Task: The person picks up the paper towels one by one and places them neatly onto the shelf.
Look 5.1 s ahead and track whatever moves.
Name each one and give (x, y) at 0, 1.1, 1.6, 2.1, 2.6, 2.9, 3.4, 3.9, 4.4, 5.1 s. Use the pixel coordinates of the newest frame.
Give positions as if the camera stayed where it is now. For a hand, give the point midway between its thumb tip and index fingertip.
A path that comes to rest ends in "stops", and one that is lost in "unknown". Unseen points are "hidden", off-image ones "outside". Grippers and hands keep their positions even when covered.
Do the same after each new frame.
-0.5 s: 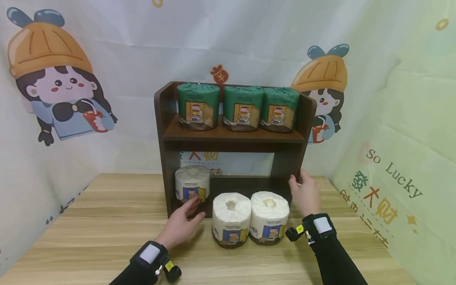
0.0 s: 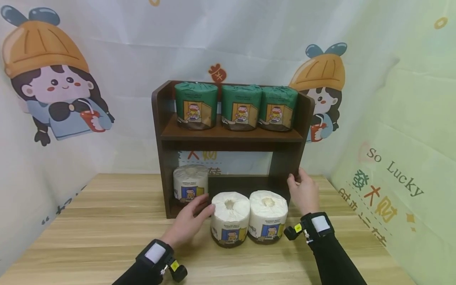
white wrapped paper roll: (230, 219) (230, 218) (230, 218) (229, 218) (226, 209) (226, 203) (226, 201) (225, 197) (224, 192) (224, 185)
left hand: (207, 195) (223, 210) (222, 211) (222, 211) (219, 203) (220, 196) (217, 193) (215, 195) (224, 201) (226, 199)

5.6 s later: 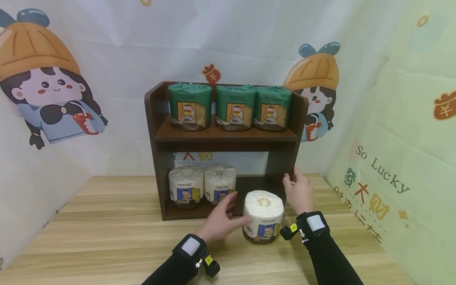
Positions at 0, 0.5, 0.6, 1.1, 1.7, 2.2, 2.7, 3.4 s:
white wrapped paper roll: (263, 216) (263, 216) (263, 216) (263, 215) (265, 215) (259, 206) (258, 203) (256, 197)
left hand: (237, 199) (251, 206) (251, 206) (250, 207) (252, 207) (248, 200) (245, 197) (247, 206)

